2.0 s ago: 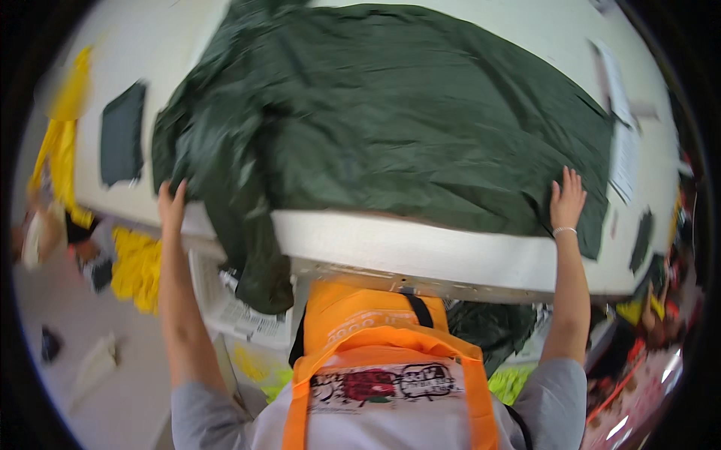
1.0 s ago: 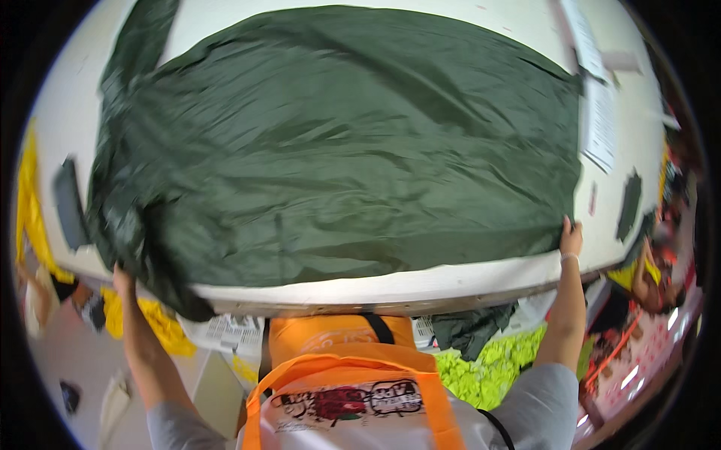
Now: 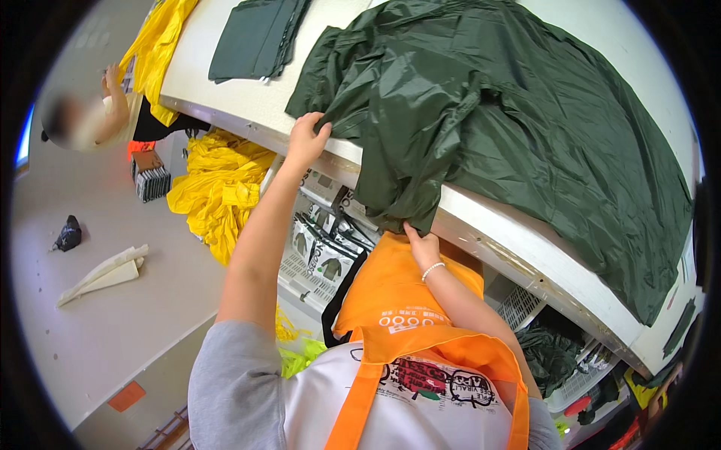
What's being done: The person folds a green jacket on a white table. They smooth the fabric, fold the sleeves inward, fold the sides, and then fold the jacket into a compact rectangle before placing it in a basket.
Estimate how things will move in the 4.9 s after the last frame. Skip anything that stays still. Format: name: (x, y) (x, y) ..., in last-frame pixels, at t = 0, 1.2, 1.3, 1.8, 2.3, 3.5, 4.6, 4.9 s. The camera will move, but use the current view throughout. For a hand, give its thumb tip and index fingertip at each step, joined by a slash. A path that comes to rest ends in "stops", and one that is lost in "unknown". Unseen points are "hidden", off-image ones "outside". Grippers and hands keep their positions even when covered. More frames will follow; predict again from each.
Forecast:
dark green jacket: (513, 135) (528, 135) (527, 133) (516, 134) (506, 165) (495, 205) (511, 207) (506, 183)
left hand: (329, 125)/(324, 119) (509, 136)/(518, 101) (506, 134)/(513, 101) (499, 123)/(505, 86) (502, 126)/(507, 87) (299, 105)/(289, 90) (566, 279)/(595, 245) (583, 276)/(609, 245)
right hand: (403, 227)/(409, 232) (618, 250)/(613, 254) (643, 247)/(642, 246) (653, 236)/(663, 227) (602, 235)/(618, 210) (646, 305)/(658, 281) (655, 306)/(655, 304) (666, 294)/(667, 292)

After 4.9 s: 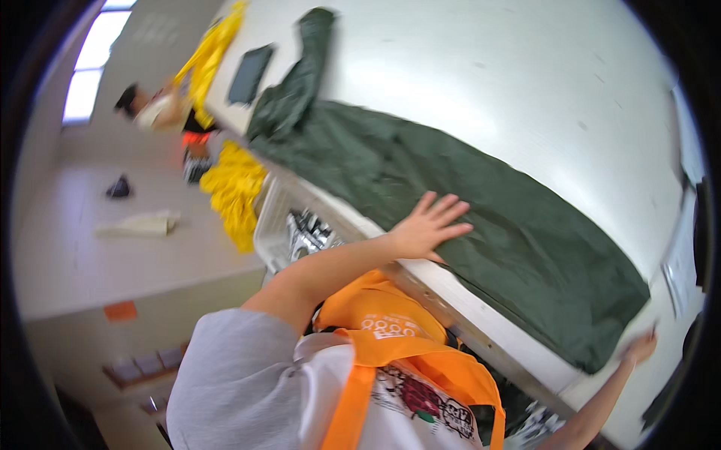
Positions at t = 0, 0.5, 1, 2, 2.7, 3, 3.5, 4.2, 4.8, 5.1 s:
dark green jacket: (462, 208) (462, 208) (462, 208) (462, 208) (462, 208) (462, 208) (462, 208) (401, 185) (358, 161) (348, 153)
red thread snips: (653, 331) (605, 195) (308, 145) (313, 133) (306, 135) (299, 131) (502, 91) (500, 78) (498, 67) (498, 67)
left hand: (440, 264)/(469, 226) (377, 178)/(371, 146) (302, 140)/(307, 124) (305, 142)/(303, 119) (302, 129)/(302, 127) (302, 128)/(303, 127) (257, 168)/(254, 164) (272, 149)/(274, 122) (274, 107)/(267, 88) (266, 110)/(267, 95)
right hand: (650, 333)/(654, 330) (595, 196)/(590, 193) (303, 151)/(313, 146) (314, 131)/(320, 139) (308, 138)/(318, 134) (304, 139)/(309, 134) (501, 94)/(512, 91) (329, 16)/(334, 11) unknown

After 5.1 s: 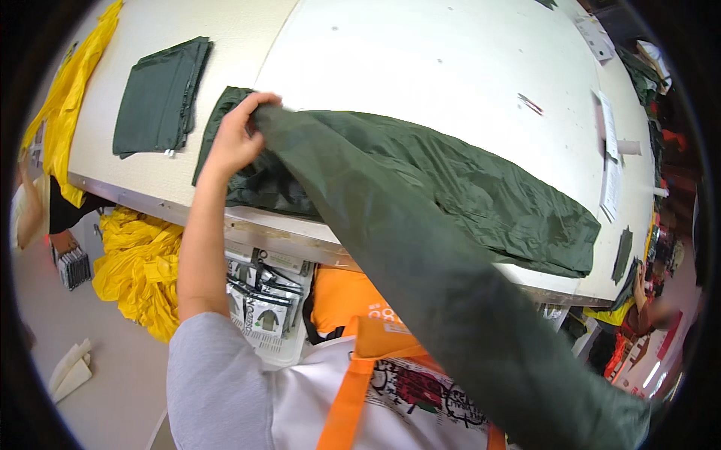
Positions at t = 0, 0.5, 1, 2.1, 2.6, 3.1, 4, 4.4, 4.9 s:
dark green jacket: (411, 186) (417, 186) (455, 193) (491, 208) (483, 206) (483, 206) (483, 206) (477, 198) (357, 147)
left hand: (270, 130)/(275, 102) (361, 139)/(316, 96) (388, 175)/(370, 118) (363, 160)/(355, 117) (359, 156)/(351, 115) (355, 158)/(349, 117) (513, 212)/(508, 178) (510, 205)/(505, 173) (471, 195)/(463, 178)
right hand: (652, 335)/(647, 324) (569, 200)/(556, 208) (552, 210)/(554, 198) (556, 198)/(552, 208) (577, 194)/(577, 195) (503, 217)/(514, 192) (555, 257)/(542, 256) (601, 229)/(594, 215) (294, 211)/(277, 166)

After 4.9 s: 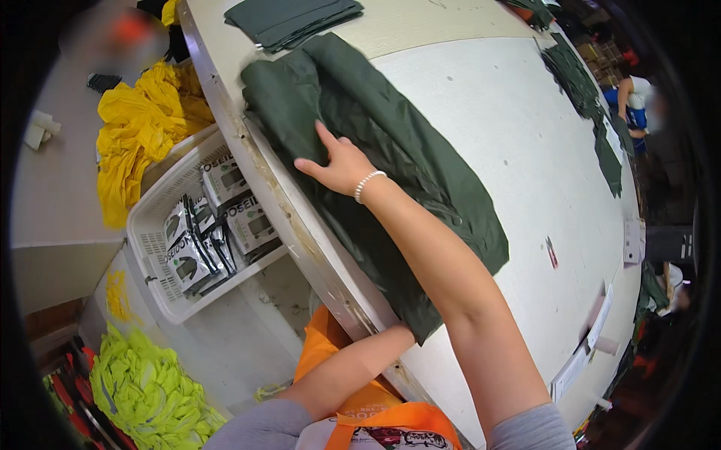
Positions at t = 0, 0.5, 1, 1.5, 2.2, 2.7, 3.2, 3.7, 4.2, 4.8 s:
dark green jacket: (389, 180) (380, 188) (387, 218) (392, 219) (360, 153) (355, 148) (374, 158) (369, 133) (369, 173) (371, 183)
left hand: (455, 290)/(456, 272) (445, 296)/(447, 280) (416, 363)/(415, 349) (349, 247)/(342, 246) (309, 57)/(306, 67) (292, 119)/(291, 114) (296, 129)/(277, 114) (286, 151)/(291, 145) (294, 142)/(292, 154) (296, 149)/(294, 164)
right hand: (303, 167)/(323, 125) (509, 254)/(505, 248) (485, 266)/(493, 278) (429, 216)/(440, 208) (365, 106)/(371, 101) (374, 82)/(386, 93) (393, 81)/(405, 92) (434, 86)/(441, 82) (395, 90)/(407, 108) (406, 111)/(419, 123)

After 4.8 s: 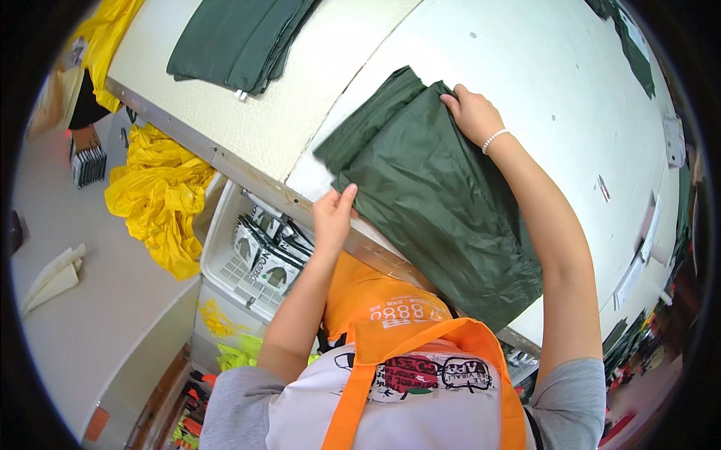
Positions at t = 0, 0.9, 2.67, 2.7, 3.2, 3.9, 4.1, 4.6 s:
dark green jacket: (439, 197) (459, 214) (468, 204) (470, 206) (500, 247) (490, 218) (481, 216) (497, 213)
left hand: (354, 187)/(357, 198) (416, 198)/(417, 155) (496, 231)/(503, 198) (496, 229)/(503, 196) (512, 272)/(536, 265) (448, 212)/(445, 217) (450, 234)/(428, 212) (503, 131)/(490, 140)
right hand: (442, 97)/(459, 103) (398, 112)/(420, 88) (528, 280)/(548, 265) (528, 283)/(548, 266) (510, 170)/(515, 166) (519, 260)/(512, 258) (513, 257)/(519, 249) (561, 188)/(549, 188)

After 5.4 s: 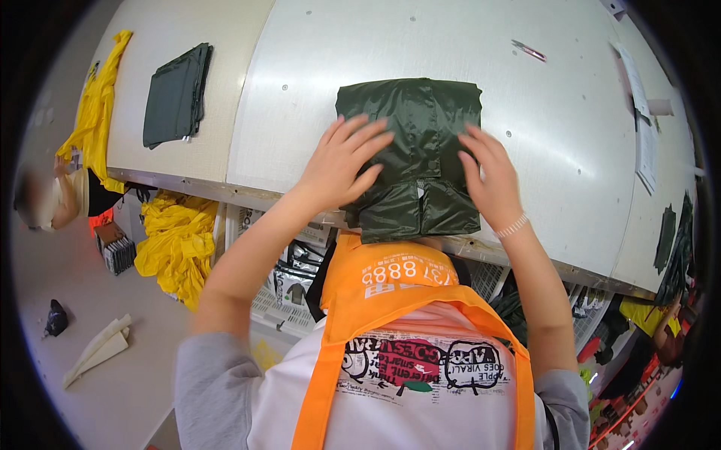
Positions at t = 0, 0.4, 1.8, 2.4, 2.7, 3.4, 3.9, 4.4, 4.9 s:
dark green jacket: (413, 157) (407, 153) (310, 96) (317, 94) (463, 157) (468, 212) (408, 200) (413, 166) (419, 187)
dark green zip pouch: (175, 98) (175, 98) (175, 98) (206, 95) (331, 113) (357, 121) (366, 108) (388, 90) (344, 126)
left hand: (371, 172)/(385, 144) (367, 130)/(334, 101) (337, 188)/(339, 178) (254, 115)/(245, 98) (382, 169)/(379, 145) (383, 155)/(378, 145) (354, 157)/(354, 156) (332, 140)/(332, 148) (441, 143)/(427, 119)
right hand: (458, 163)/(462, 140) (444, 135)/(468, 106) (321, 138)/(318, 97) (332, 133)/(326, 92) (456, 172)/(475, 157) (457, 242)/(479, 215) (398, 227)/(398, 185) (416, 188)/(435, 161) (405, 187)/(412, 175)

